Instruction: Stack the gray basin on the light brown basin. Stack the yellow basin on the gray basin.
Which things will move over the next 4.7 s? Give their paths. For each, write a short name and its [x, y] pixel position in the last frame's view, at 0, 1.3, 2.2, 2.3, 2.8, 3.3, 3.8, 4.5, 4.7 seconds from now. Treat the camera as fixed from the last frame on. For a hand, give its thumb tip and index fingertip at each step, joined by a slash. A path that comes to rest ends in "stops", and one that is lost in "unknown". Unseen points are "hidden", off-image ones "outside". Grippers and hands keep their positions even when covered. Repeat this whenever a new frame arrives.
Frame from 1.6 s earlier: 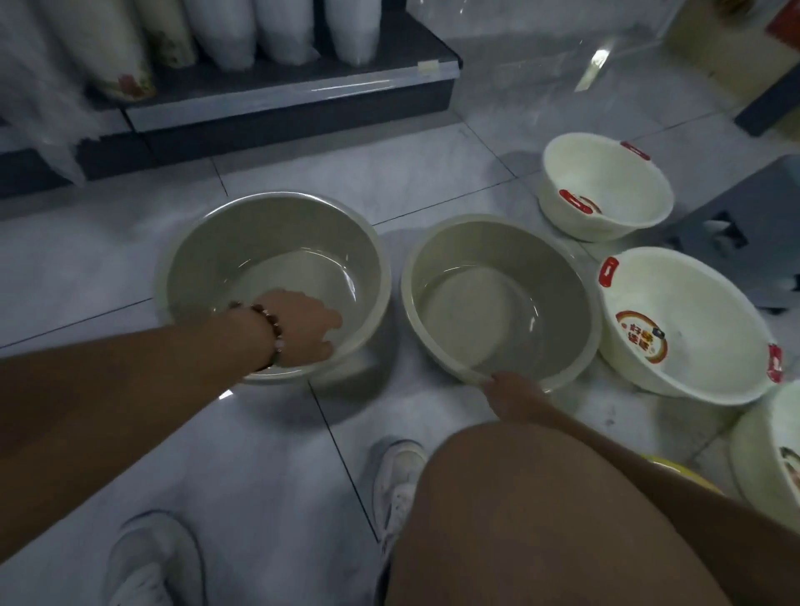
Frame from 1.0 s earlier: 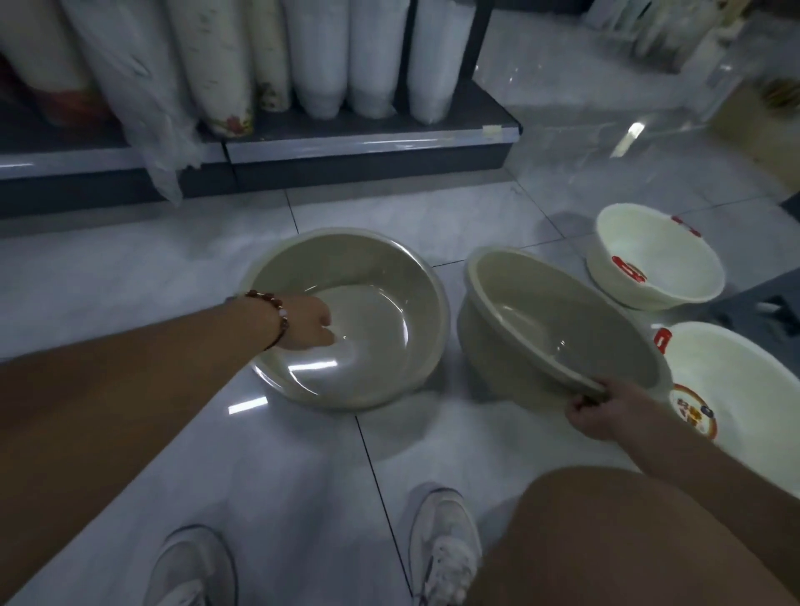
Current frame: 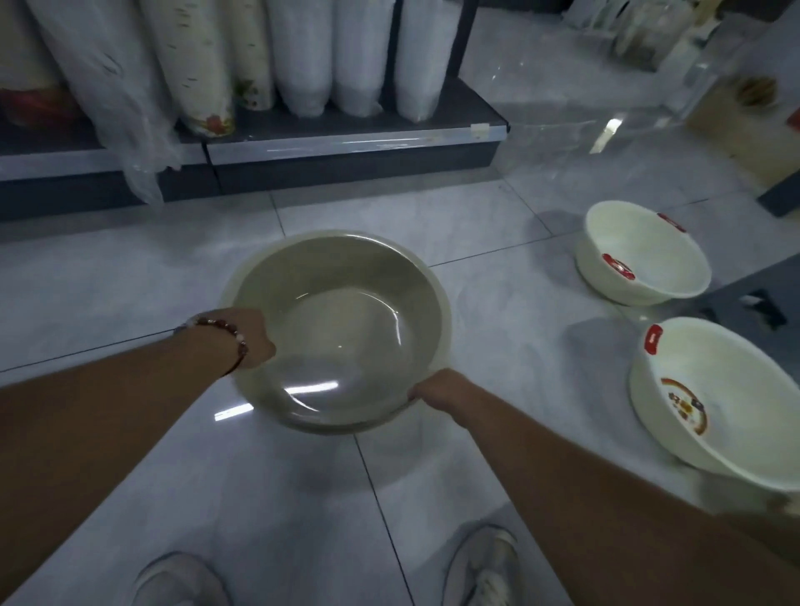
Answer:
left hand: [271, 341]/[258, 326] outside/[683, 448] unknown
right hand: [414, 392]/[421, 386] [720, 564]/[739, 571] unknown

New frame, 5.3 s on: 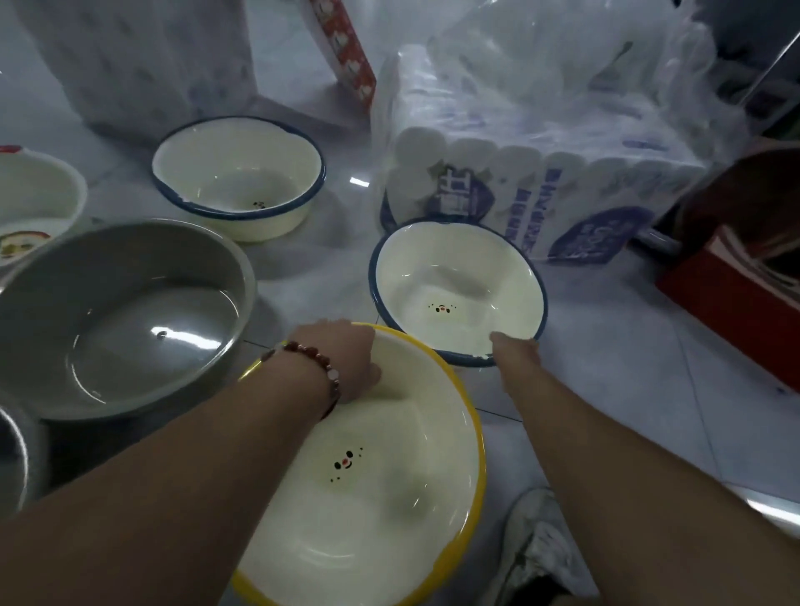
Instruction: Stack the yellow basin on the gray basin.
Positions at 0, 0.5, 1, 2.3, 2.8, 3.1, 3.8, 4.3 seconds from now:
blue-rimmed cream basin: [458, 291] [473, 296] [511, 269] [376, 415] stops
blue-rimmed cream basin: [239, 176] [239, 176] [239, 176] [239, 176] [239, 176] [239, 176] [289, 184] [328, 251]
left hand: [379, 358]/[370, 334] [392, 387]/[387, 373] [370, 345]/[349, 354] [235, 517]/[236, 445] [174, 245]/[170, 221] [114, 240]/[111, 223] [186, 223]/[183, 229] [132, 290]/[119, 290]
right hand: [491, 336]/[521, 342] [507, 318]/[510, 324] [598, 354]/[608, 359] [433, 509]/[440, 425] [256, 220]/[271, 196] [238, 216]/[248, 207] [322, 217]/[321, 221] [450, 277]/[452, 271]

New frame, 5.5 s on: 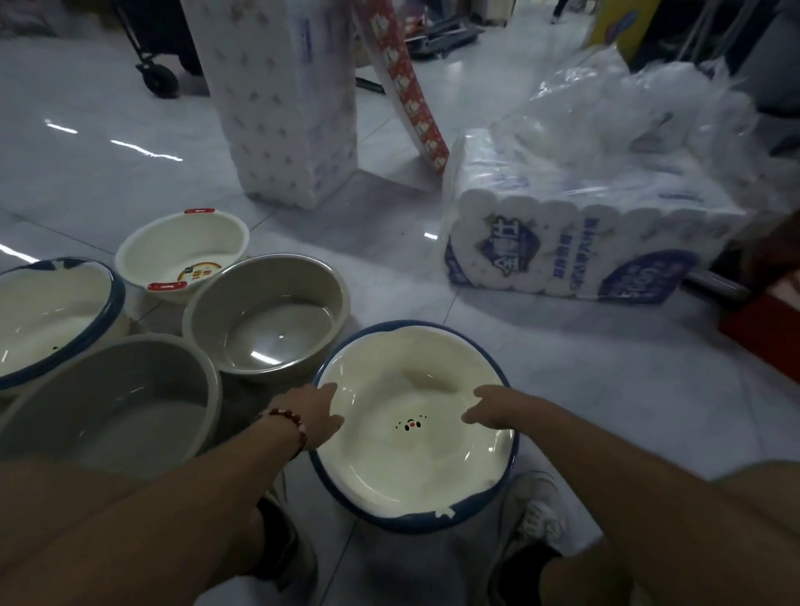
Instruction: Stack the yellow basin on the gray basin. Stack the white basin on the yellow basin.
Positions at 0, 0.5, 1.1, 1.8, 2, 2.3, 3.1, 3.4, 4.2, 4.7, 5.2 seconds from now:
gray plastic basin: [266, 316] [266, 316] [266, 316] [276, 307] [293, 315] [271, 273] [101, 404] [96, 419] [109, 424] stops
left hand: [343, 414]/[330, 387] [290, 361]/[300, 308] [198, 355]/[194, 345] [181, 346]/[178, 351] [168, 359]/[166, 363] [132, 372]/[135, 375] outside outside outside outside outside
right hand: [463, 414]/[482, 386] [469, 374]/[474, 339] [306, 339]/[307, 314] [282, 326]/[292, 337] [306, 316]/[310, 320] [292, 301]/[293, 303] [135, 422]/[132, 430] [142, 442]/[147, 438] [28, 440]/[50, 386] outside [0, 369]/[20, 351]

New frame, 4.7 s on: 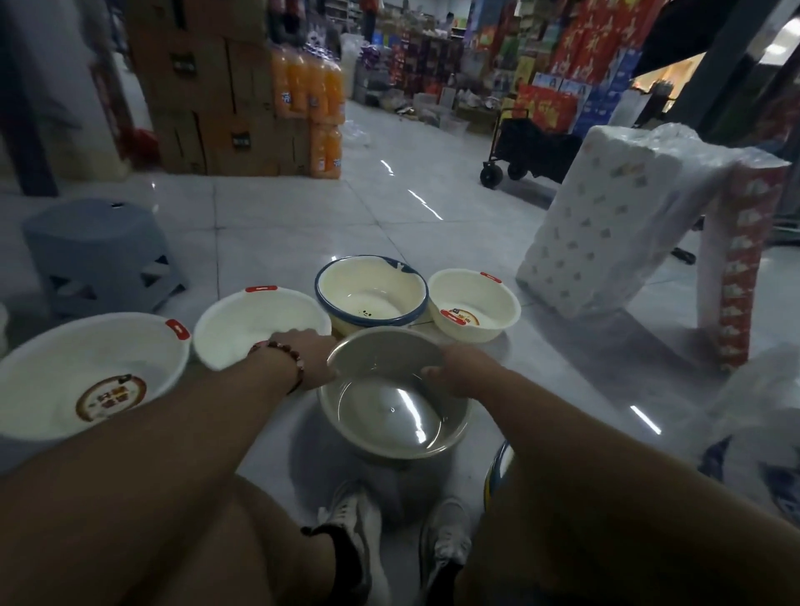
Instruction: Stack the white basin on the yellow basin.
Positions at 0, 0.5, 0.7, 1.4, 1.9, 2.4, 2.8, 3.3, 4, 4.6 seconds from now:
nested pair of blue-rimmed cream basins: [371, 294] [371, 294] [371, 294] [367, 289] [375, 281] [443, 268] [580, 370] [709, 483] [631, 505] [615, 520]
left hand: [345, 365]/[336, 344] [341, 311]/[338, 300] [348, 319]/[344, 314] [336, 347]/[353, 325] [341, 322]/[337, 315] [373, 241]/[387, 265] [505, 333]/[498, 328] [617, 415]/[603, 412] [543, 476]/[523, 468] [537, 484]/[521, 461]
right hand: [420, 370]/[430, 356] [389, 322]/[395, 317] [391, 313]/[399, 318] [379, 297]/[385, 307] [397, 288]/[400, 295] [494, 293]/[494, 297] [668, 424]/[666, 433] outside [741, 591]/[738, 600] [680, 596]/outside

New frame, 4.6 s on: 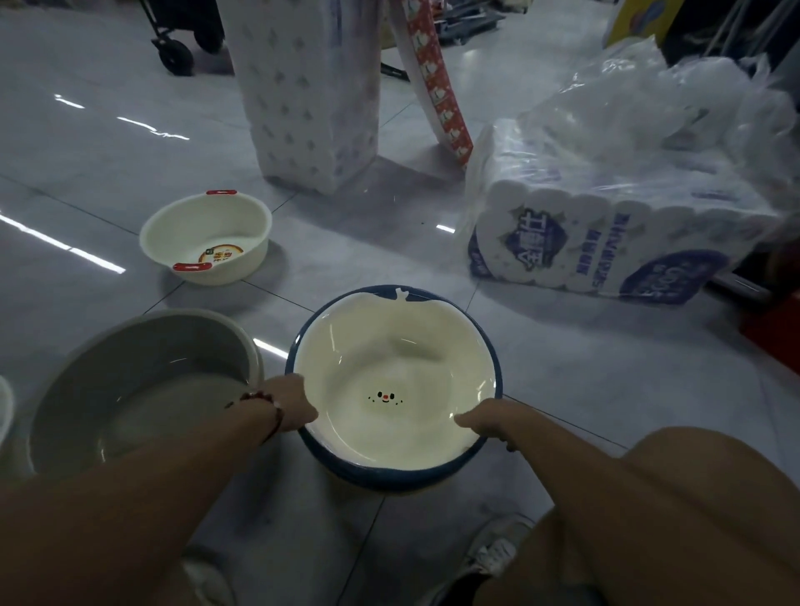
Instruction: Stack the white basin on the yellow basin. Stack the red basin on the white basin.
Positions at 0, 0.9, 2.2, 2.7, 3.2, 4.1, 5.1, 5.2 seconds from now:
gray-brown plastic basin: hidden hidden hidden hidden hidden hidden [86, 380] [118, 378]
nested pair of blue-rimmed cream basins: [394, 385] [344, 333] stops
left hand: [317, 406]/[300, 390] [229, 432]/[223, 384] unknown
right hand: [458, 409]/[482, 406] [334, 418]/[344, 354] unknown

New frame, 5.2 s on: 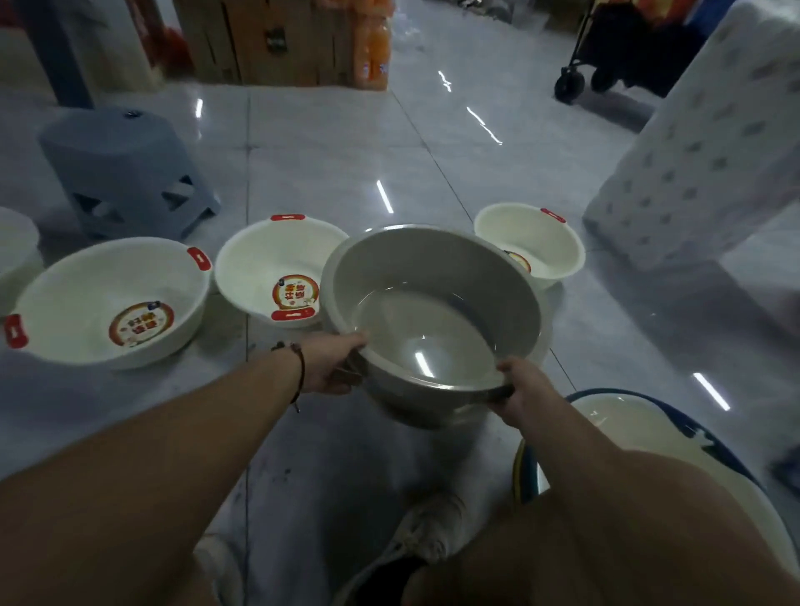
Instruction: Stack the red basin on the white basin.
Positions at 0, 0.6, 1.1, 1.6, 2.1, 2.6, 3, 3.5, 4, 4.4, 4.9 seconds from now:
gray-brown plastic basin: [435, 317] [427, 356] [426, 346] stops
white basin with red handles: [278, 269] [278, 269] [278, 269] [278, 269] [278, 269] [289, 262] [278, 219] [77, 180] [79, 251] [114, 286] [93, 249]
left hand: [370, 336]/[365, 357] [365, 387]/[356, 394] [335, 360]/[335, 355] [162, 436]/[157, 370] [157, 329]/[161, 282] [241, 327]/[244, 317] [178, 287]/[170, 295] outside outside [40, 328]/[15, 334] [9, 267]/[14, 253]
right hand: [488, 368]/[490, 372] [476, 416]/[483, 421] [411, 406]/[419, 380] [304, 403]/[314, 354] [288, 305]/[295, 260] [285, 293]/[293, 309] [312, 232]/[313, 233] [169, 162]/[200, 188] [163, 253]/[181, 246] [196, 297]/[214, 284] [160, 233]/[169, 217]

